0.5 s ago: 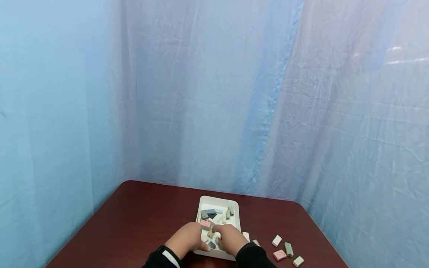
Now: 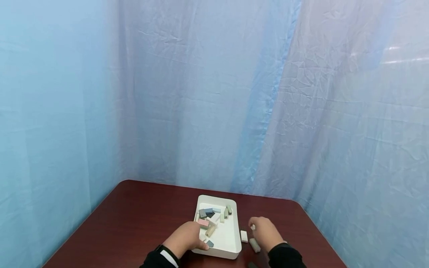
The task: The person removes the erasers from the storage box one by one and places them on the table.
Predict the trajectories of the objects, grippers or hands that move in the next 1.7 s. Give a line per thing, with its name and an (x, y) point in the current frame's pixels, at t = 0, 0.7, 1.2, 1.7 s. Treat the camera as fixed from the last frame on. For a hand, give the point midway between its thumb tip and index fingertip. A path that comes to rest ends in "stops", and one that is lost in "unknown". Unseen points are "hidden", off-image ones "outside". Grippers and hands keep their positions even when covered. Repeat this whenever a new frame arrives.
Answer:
cream eraser: (253, 227) (273, 255) (272, 258) (270, 262)
right hand: (252, 229) (271, 250) (263, 253) unknown

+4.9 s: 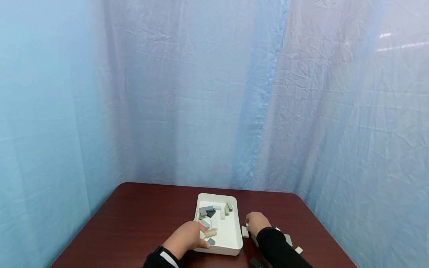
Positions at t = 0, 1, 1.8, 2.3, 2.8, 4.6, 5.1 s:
tan eraser: (210, 233) (210, 233) (211, 235) (209, 234) (212, 231) hidden (304, 246)
right hand: (248, 225) (249, 216) (210, 238) (209, 234) (212, 232) (286, 227) (233, 240)

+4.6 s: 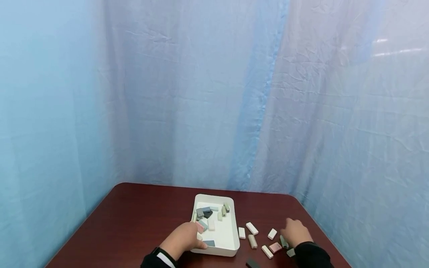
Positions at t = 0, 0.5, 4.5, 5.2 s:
left hand: (204, 240) (204, 240) (199, 217) (213, 240)
right hand: (282, 228) (229, 240) (228, 243) (228, 244)

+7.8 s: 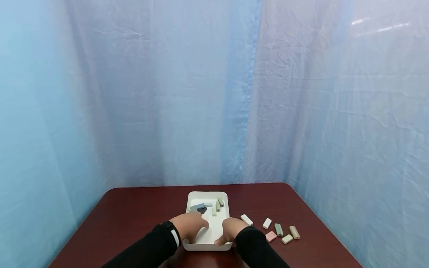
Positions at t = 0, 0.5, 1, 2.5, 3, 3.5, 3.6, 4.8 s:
light blue eraser: (199, 225) (199, 225) (199, 225) (199, 225) (199, 225) (199, 225) (199, 225) (204, 233)

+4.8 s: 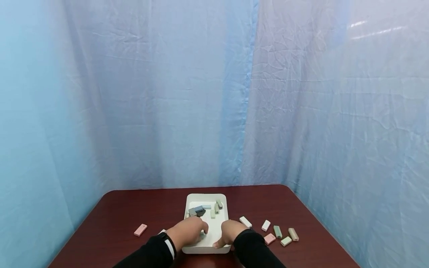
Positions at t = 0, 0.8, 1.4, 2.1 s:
left hand: (204, 235) (199, 219) (169, 219) (178, 213)

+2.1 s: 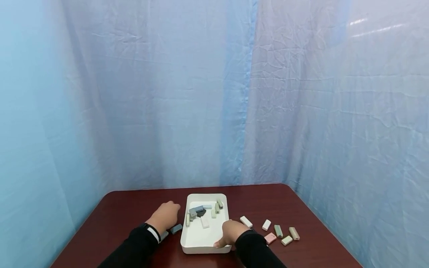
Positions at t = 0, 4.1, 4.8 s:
pale green eraser: (188, 220) hidden (161, 212)
left hand: (179, 213) (217, 243) (164, 212)

